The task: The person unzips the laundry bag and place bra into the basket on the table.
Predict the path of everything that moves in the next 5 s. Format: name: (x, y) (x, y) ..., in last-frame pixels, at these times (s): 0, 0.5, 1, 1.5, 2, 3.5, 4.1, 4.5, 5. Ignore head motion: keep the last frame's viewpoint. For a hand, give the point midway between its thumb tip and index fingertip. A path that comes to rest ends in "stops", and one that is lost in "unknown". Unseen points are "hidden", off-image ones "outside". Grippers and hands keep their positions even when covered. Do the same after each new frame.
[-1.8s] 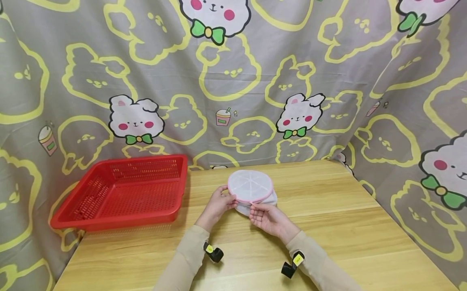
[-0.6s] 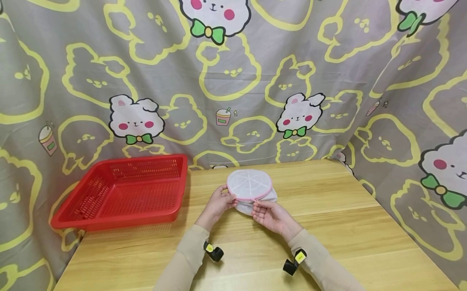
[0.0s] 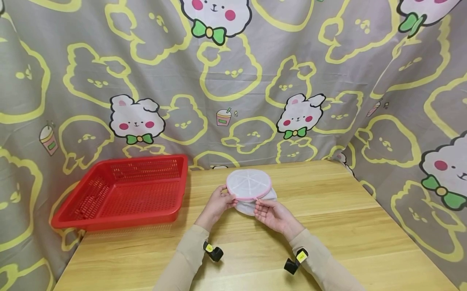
right hand: (259, 203) (260, 203) (261, 202) (263, 200) (264, 199) (265, 198) (268, 195) (269, 194) (272, 193)

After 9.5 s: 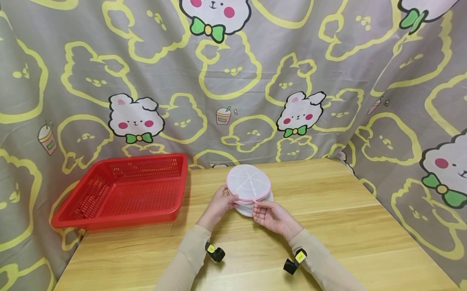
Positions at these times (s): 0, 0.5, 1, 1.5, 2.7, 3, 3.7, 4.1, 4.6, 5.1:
right hand: (256, 205) (258, 205) (259, 203) (263, 200) (267, 197) (270, 195) (272, 194) (272, 193) stops

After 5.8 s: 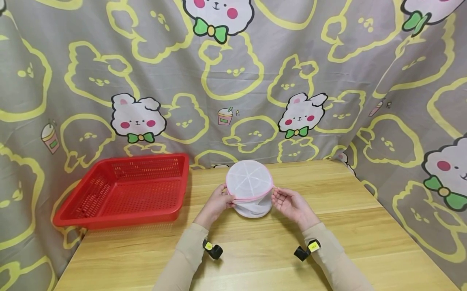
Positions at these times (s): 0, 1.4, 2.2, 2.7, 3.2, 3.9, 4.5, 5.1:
right hand: (279, 190) (265, 201) (261, 205) (259, 207) (257, 207) (259, 206) stops

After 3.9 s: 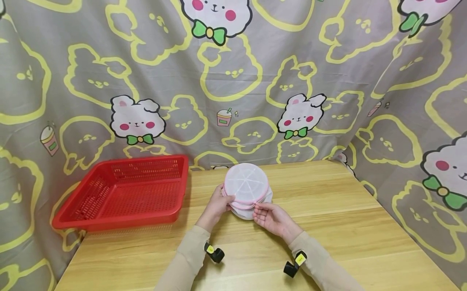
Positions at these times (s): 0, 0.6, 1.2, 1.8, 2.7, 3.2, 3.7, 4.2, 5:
right hand: (258, 206) (258, 205) (259, 205) (261, 204) (264, 201) (266, 200) (267, 199) (268, 199) (271, 196)

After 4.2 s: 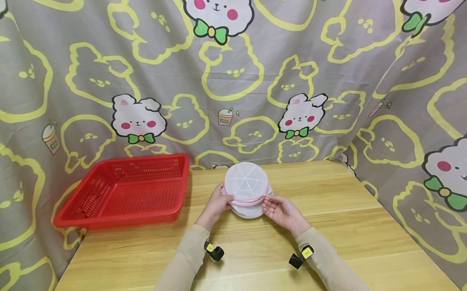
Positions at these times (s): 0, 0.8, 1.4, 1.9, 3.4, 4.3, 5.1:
left hand: (230, 190) (231, 190) (231, 190) (228, 192) (232, 195) (235, 198) (235, 199)
right hand: (268, 198) (272, 196) (270, 197) (268, 199) (259, 208) (257, 209) (260, 206)

